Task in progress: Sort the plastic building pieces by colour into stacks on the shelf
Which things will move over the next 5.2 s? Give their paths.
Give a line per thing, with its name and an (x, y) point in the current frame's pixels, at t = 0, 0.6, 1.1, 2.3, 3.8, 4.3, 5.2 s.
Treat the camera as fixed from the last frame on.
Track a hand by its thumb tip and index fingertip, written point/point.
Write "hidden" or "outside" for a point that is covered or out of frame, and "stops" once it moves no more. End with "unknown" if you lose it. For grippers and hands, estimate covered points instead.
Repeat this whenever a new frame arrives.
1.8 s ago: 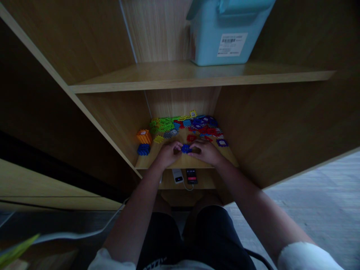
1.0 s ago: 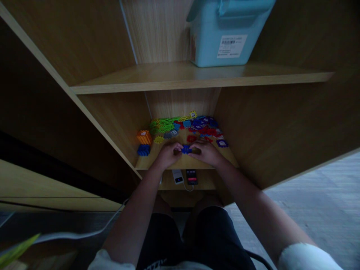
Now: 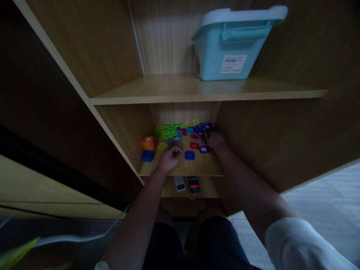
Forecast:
dark blue square piece: hidden hidden (197, 131) (185, 144) (185, 150) hidden hidden
left hand: (178, 154)/(181, 153) (178, 153)/(182, 153) (177, 152)/(180, 151) (175, 145)/(175, 148) (180, 148)/(179, 153) (175, 146)/(177, 145) (176, 148)/(178, 145)
right hand: (205, 133)/(209, 136) (202, 131)/(200, 131) (201, 130)/(201, 129) (192, 151)/(189, 149) (187, 156)/(187, 154) (193, 158)/(194, 157) (193, 159)/(193, 157)

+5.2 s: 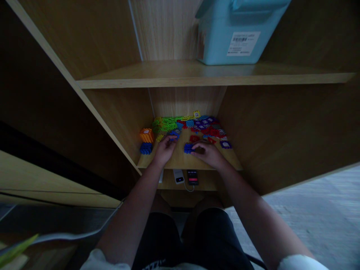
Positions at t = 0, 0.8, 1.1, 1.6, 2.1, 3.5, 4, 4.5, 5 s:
dark blue square piece: (174, 137) (174, 138) (176, 142) (181, 146) hidden hidden hidden hidden hidden
left hand: (175, 141)/(177, 138) (175, 141)/(174, 133) (175, 144)/(177, 143) (181, 149)/(180, 148) (185, 152)/(184, 154) (188, 154)/(184, 141) (187, 154)/(186, 142) (187, 153)/(186, 143) (185, 147)/(183, 142)

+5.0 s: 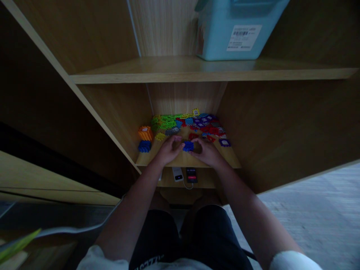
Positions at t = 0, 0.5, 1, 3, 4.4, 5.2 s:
stack of dark blue pieces: (188, 146) (188, 146) (187, 147) (141, 159) stops
left hand: (184, 145)/(182, 140) (182, 144)/(180, 141) (180, 143)/(180, 146) (174, 232)/(174, 226) (179, 232)/(179, 223) (184, 233)/(182, 226)
right hand: (191, 152)/(191, 143) (191, 152)/(192, 142) (189, 153)/(190, 143) (148, 165)/(149, 154) (182, 128)/(185, 126) (190, 125)/(186, 121)

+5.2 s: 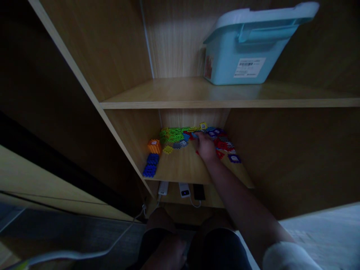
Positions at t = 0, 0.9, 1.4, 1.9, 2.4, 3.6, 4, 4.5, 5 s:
light blue square piece: (196, 136) (198, 148) (198, 150) (198, 150) (198, 150) (198, 151) (198, 150) (196, 152) (191, 154)
light blue square piece: (186, 137) (186, 137) (186, 137) (186, 137) (186, 137) (185, 135) (191, 141) (194, 148) (189, 149)
left hand: (192, 262)/(190, 252) (186, 140)/(185, 138) (182, 141)/(176, 137) (183, 141)/(178, 137) (186, 143)/(185, 142) (189, 140)/(185, 137) (188, 144)/(188, 142) (191, 154)/(191, 156) (184, 151)/(187, 148)
right hand: (198, 139)/(194, 135) (198, 151)/(199, 148) (198, 151)/(198, 148) (198, 151)/(198, 148) (198, 152)/(198, 149) (198, 151)/(198, 148) (198, 151)/(198, 148) (202, 149)/(200, 146) (194, 157)/(192, 154)

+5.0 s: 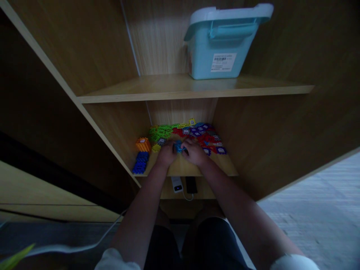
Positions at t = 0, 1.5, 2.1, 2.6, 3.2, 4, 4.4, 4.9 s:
light blue square piece: (180, 149) (182, 147) (183, 140) (191, 138) (179, 145) (181, 142) (183, 142) (179, 147)
right hand: (183, 152)/(181, 149) (179, 151)/(179, 146) (186, 141)/(188, 136) (194, 137)/(192, 134) (178, 151)/(176, 141) (182, 148)/(182, 142) (185, 146)/(185, 141) (182, 152)/(179, 149)

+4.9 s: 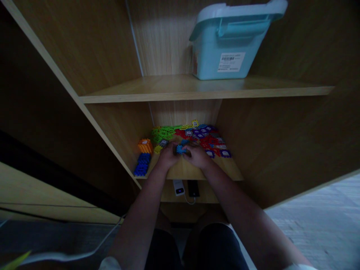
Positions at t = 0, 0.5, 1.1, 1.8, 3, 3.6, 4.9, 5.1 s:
light blue square piece: (185, 142) (185, 142) (185, 142) (185, 142) (185, 142) (185, 142) (180, 145) (180, 147)
left hand: (179, 154)/(179, 146) (176, 152)/(177, 146) (176, 152)/(177, 147) (173, 148)/(176, 147) (172, 150)/(176, 148) (172, 150)/(176, 148) (170, 143)/(173, 140) (167, 145)/(171, 142)
right hand: (184, 154)/(182, 151) (183, 155)/(182, 150) (183, 154)/(182, 149) (183, 155)/(182, 149) (195, 144)/(194, 144) (190, 148)/(195, 144) (182, 151)/(183, 149) (183, 152)/(184, 149)

